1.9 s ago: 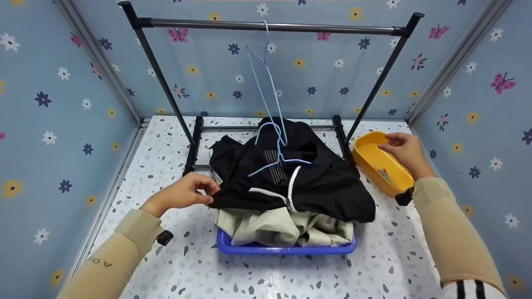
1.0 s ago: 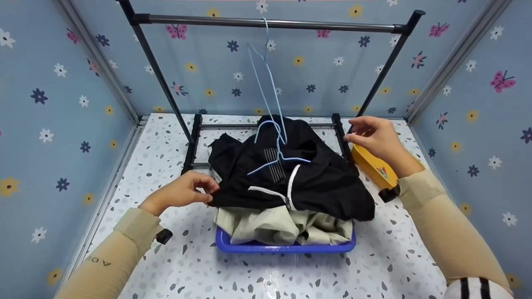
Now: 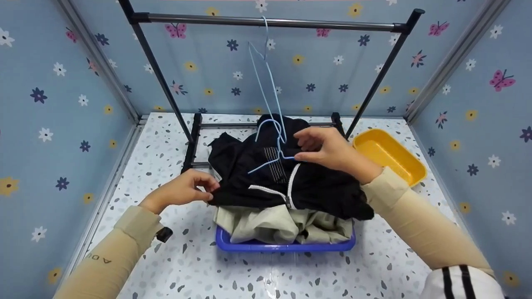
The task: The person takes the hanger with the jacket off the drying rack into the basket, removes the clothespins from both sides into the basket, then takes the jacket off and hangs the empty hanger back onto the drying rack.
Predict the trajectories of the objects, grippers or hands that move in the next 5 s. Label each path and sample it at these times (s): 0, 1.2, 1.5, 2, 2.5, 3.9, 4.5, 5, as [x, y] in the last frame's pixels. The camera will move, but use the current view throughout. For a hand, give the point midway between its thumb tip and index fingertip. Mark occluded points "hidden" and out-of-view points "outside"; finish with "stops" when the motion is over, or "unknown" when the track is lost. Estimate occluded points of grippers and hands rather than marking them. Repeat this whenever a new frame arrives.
light blue wire hanger: [280, 159] [280, 159] [284, 156] [303, 148] [311, 133] [289, 105] [272, 89] [273, 68]
left hand: [210, 190] [222, 185] [220, 182] [219, 180] [219, 183] [225, 190] stops
right hand: [289, 144] [273, 157] [280, 151] [299, 142] [310, 125] [287, 93] [275, 74] [277, 51]

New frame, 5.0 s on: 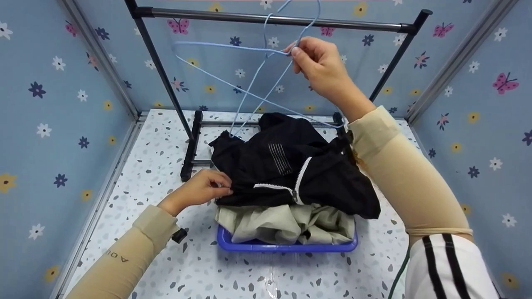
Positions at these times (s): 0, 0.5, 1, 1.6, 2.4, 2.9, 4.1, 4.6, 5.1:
light blue wire hanger: [278, 66] [321, 71] [359, 73] [369, 74] [368, 71] [361, 75] [364, 81] stops
left hand: [226, 189] [227, 189] [227, 188] [227, 189] [227, 189] [227, 189] [227, 180] [226, 174] [217, 157]
right hand: [284, 49] [324, 52] [360, 55] [371, 55] [370, 53] [361, 62] [372, 81] [372, 102] [361, 133]

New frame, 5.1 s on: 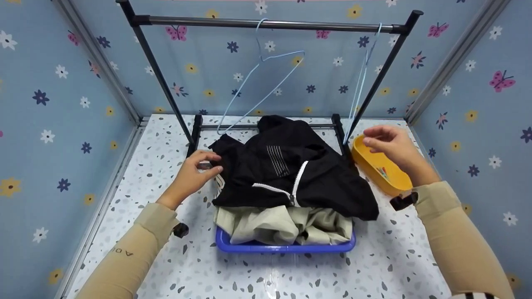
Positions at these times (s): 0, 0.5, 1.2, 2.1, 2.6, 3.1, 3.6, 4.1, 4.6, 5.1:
black jacket with white trim: [290, 169] [290, 169] [288, 169] [286, 166] [283, 167] [284, 178] [284, 177] [284, 178] [284, 182] [285, 183]
left hand: [215, 160] [213, 150] [215, 153] [206, 145] [214, 149] [250, 191] [252, 212] [253, 214] [243, 186] [219, 152]
right hand: [356, 133] [341, 167] [335, 167] [337, 153] [335, 141] [307, 176] [296, 178] [300, 199] [310, 178] [333, 150]

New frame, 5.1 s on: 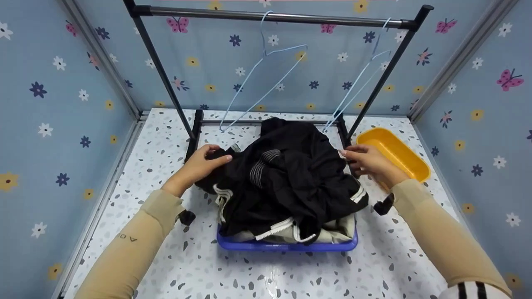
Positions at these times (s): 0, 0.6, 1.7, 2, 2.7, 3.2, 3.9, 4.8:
black jacket with white trim: [288, 180] [289, 181] [289, 191] [288, 193] [286, 192] [288, 193] stops
left hand: [220, 148] [235, 160] [259, 183] [265, 208] [268, 216] [257, 178] [252, 142] [256, 148]
right hand: [337, 148] [330, 151] [300, 198] [298, 208] [293, 212] [304, 180] [312, 139] [302, 148]

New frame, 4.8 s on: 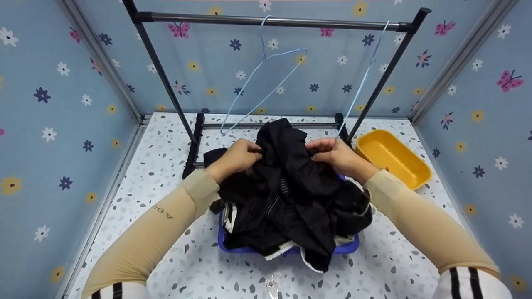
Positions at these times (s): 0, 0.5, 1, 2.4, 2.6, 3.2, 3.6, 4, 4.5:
black jacket with white trim: [290, 193] [288, 200] [288, 208] stops
left hand: [257, 151] [260, 169] [267, 206] [262, 204] [266, 196] [262, 201] [268, 202] [266, 211] [265, 210]
right hand: [302, 150] [306, 179] [299, 192] [287, 189] [288, 200] [293, 201] [308, 184] [341, 186] [348, 194]

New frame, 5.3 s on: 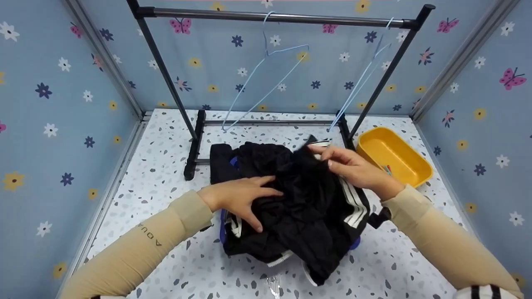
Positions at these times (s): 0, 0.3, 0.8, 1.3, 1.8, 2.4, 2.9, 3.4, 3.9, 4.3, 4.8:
black jacket with white trim: [293, 208] [290, 209] [286, 210] [287, 209] [287, 206] [289, 207] [289, 207] [293, 219] stops
left hand: [267, 208] [265, 207] [237, 154] [226, 151] [235, 143] [241, 147] [249, 147] [266, 203] [270, 206] [271, 201] [279, 191]
right hand: [318, 163] [300, 197] [295, 210] [292, 183] [302, 136] [283, 149] [293, 159] [299, 199] [296, 203] [298, 199] [319, 205]

